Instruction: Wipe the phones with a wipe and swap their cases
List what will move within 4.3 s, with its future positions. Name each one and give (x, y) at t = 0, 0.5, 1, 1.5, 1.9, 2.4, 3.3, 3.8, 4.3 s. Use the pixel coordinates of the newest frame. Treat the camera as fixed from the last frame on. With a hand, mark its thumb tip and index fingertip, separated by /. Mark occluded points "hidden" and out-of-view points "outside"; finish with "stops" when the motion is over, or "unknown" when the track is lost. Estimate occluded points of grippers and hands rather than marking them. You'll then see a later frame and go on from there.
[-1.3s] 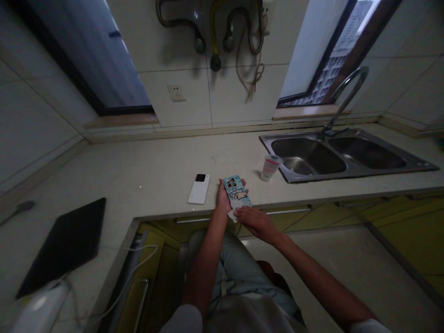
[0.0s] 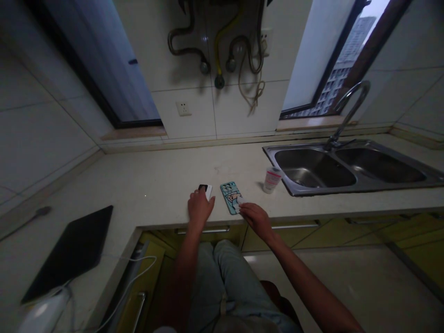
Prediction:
white smartphone: (205, 192) (204, 199) (208, 198) (230, 204) (230, 194) (228, 195) (226, 196) (230, 199) (228, 203)
white wipe: (239, 204) (241, 205) (244, 205) (252, 174) (242, 189) (230, 207) (231, 207) (234, 184) hidden
left hand: (214, 197)/(206, 190) (210, 199)/(199, 195) (215, 193)/(209, 191) (226, 187)/(237, 189) (215, 182)/(237, 182) (218, 183)/(233, 181) (217, 182)/(234, 181) (223, 183)/(237, 181) (217, 183)/(231, 179)
right hand: (242, 213)/(238, 212) (244, 213)/(240, 210) (249, 207)/(247, 205) (254, 178)/(254, 176) (224, 203)/(218, 198) (236, 218)/(228, 211) (243, 214)/(231, 212) (238, 194)/(230, 186) (221, 193)/(215, 186)

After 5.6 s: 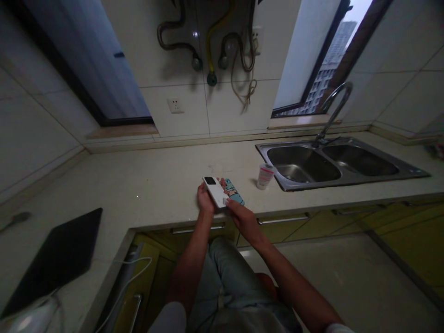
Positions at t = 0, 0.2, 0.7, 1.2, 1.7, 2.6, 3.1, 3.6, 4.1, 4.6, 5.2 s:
white smartphone: (216, 191) (217, 189) (221, 195) (225, 200) (224, 193) (225, 190) (224, 195) (224, 196) (221, 187) (227, 198) (223, 194)
white wipe: hidden hidden (240, 205) (230, 208) (220, 211) (225, 206) (228, 203) (222, 197) (216, 190) (217, 197) (219, 205)
left hand: (204, 181)/(218, 178) (210, 180)/(218, 178) (208, 180)/(226, 178) (213, 180)/(225, 176) (211, 180)/(229, 179) (213, 181)/(231, 182) (212, 180)/(229, 179) (213, 181)/(226, 180) (210, 181)/(227, 178) (204, 182)/(225, 176) (204, 182)/(223, 178)
right hand: (231, 213)/(224, 203) (229, 209)/(226, 200) (242, 202)/(243, 199) (220, 186)/(211, 182) (229, 219)/(217, 215) (210, 219)/(211, 194) (227, 231)/(226, 205) (221, 185)/(224, 176) (212, 209)/(213, 193) (207, 199)/(209, 186) (221, 228)/(216, 212)

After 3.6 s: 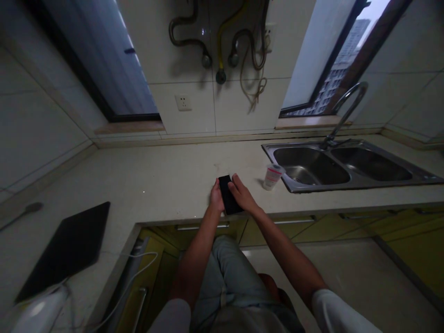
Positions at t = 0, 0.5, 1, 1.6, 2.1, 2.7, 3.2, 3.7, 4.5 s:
white smartphone: (230, 195) (227, 186) (232, 196) (229, 193) (229, 193) (221, 190) (225, 192) (230, 197) (234, 199)
white wipe: (228, 195) (222, 189) (223, 195) (225, 203) (236, 205) (235, 203) (223, 213) (243, 176) (233, 178)
left hand: (219, 179)/(232, 179) (216, 179)/(233, 177) (210, 180)/(231, 175) (210, 180)/(230, 176) (213, 179)/(231, 176) (202, 184)/(216, 178) (208, 182)/(222, 177) (219, 178)/(237, 181) (218, 178)/(239, 184)
right hand: (228, 184)/(230, 175) (218, 208)/(219, 191) (213, 197)/(215, 184) (227, 226)/(222, 211) (248, 212)/(236, 211) (236, 208)/(239, 196) (228, 224)/(222, 211) (250, 179)/(245, 174) (243, 188)/(233, 179)

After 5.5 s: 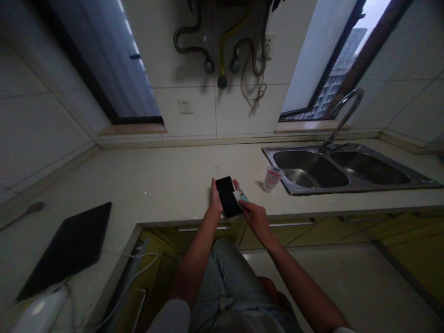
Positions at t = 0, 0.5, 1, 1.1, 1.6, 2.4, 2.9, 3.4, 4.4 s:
white smartphone: (229, 197) (227, 196) (219, 196) (217, 196) (218, 196) (231, 198) (238, 203) (236, 201) (242, 207)
teal cartoon phone case: (241, 197) (241, 197) (238, 194) (237, 195) (240, 192) (240, 221) (243, 208) (242, 204) (250, 207)
white wipe: (239, 196) (260, 209) hidden hidden hidden (240, 222) hidden hidden hidden
left hand: (214, 179)/(232, 180) (210, 180)/(226, 179) (203, 187)/(216, 183) (204, 187)/(212, 183) (208, 187)/(212, 185) (224, 185)/(217, 179) (229, 181)/(232, 186) (227, 183)/(226, 187) (237, 184)/(233, 184)
right hand: (242, 207)/(236, 202) (267, 204)/(260, 199) (235, 205)/(245, 197) (231, 209)/(244, 198) (243, 194)/(245, 202) (243, 202)/(238, 209) (243, 207)/(239, 208) (238, 211)/(237, 212) (246, 208)/(247, 213)

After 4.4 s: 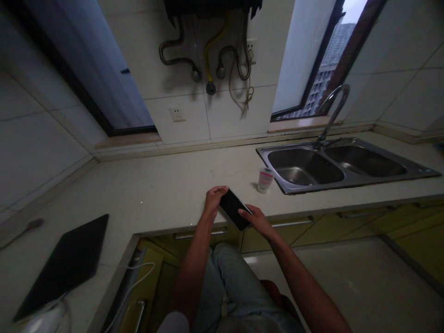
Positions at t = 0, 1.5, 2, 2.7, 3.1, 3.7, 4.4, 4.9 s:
white smartphone: (235, 210) (233, 194) (226, 192) (220, 194) (222, 193) (221, 194) (220, 198) (220, 198)
teal cartoon phone case: (236, 211) (234, 196) hidden hidden hidden hidden (221, 199) (221, 199)
white wipe: hidden (243, 184) (235, 187) (233, 192) (233, 192) (234, 191) (234, 199) (240, 193)
left hand: (228, 187)/(226, 188) (240, 194)/(228, 185) (233, 195)/(217, 183) (226, 197)/(215, 187) (226, 197)/(216, 187) (227, 197)/(217, 186) (218, 196)/(216, 190) (217, 196)/(215, 190)
right hand: (238, 211)/(241, 216) (245, 178)/(242, 180) (234, 184)/(233, 189) (231, 190)/(228, 190) (232, 190)/(228, 189) (232, 189)/(229, 190) (233, 193)/(231, 192) (240, 196)/(239, 189)

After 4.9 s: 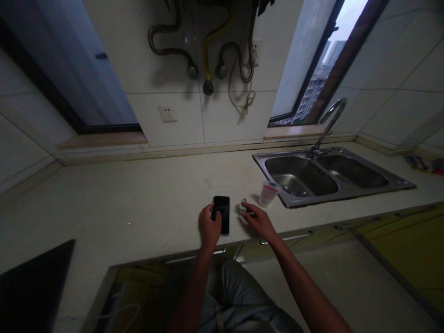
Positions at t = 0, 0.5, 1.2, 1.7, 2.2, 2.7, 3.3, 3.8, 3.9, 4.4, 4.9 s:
white smartphone: (221, 216) (221, 215) (220, 216) (220, 216) (220, 216) (220, 216) (217, 216) (216, 207) (216, 210) (215, 220) (213, 224)
teal cartoon phone case: (221, 216) (221, 216) (219, 217) (219, 217) (219, 217) (219, 217) (217, 217) (216, 208) (216, 210) (216, 220) (213, 225)
white wipe: (242, 208) (236, 210) (229, 209) (229, 209) (231, 209) (245, 207) stops
left hand: (216, 212)/(214, 205) (216, 212)/(215, 205) (216, 214)/(215, 207) (229, 232)/(224, 212) (231, 231)/(221, 214) (214, 225)/(204, 213) (214, 213)/(210, 211) (218, 213)/(215, 208) (219, 214)/(215, 208) (210, 212)/(209, 210) (208, 209)/(218, 210)
right hand: (244, 214)/(241, 204) (238, 217)/(234, 208) (267, 220)/(262, 216) (259, 219)/(254, 216) (236, 208)/(228, 205) (243, 216)/(236, 212) (225, 222)/(225, 213) (230, 222)/(227, 218) (229, 226)/(226, 222) (230, 236)/(230, 232) (230, 236)/(226, 232)

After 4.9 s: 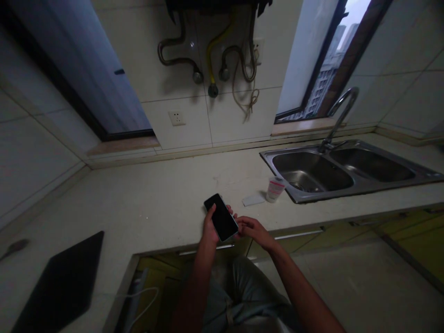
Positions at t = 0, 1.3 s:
left hand: (216, 204)/(226, 205) (204, 197)/(222, 199)
right hand: (237, 228)/(233, 226) (245, 223)/(241, 219)

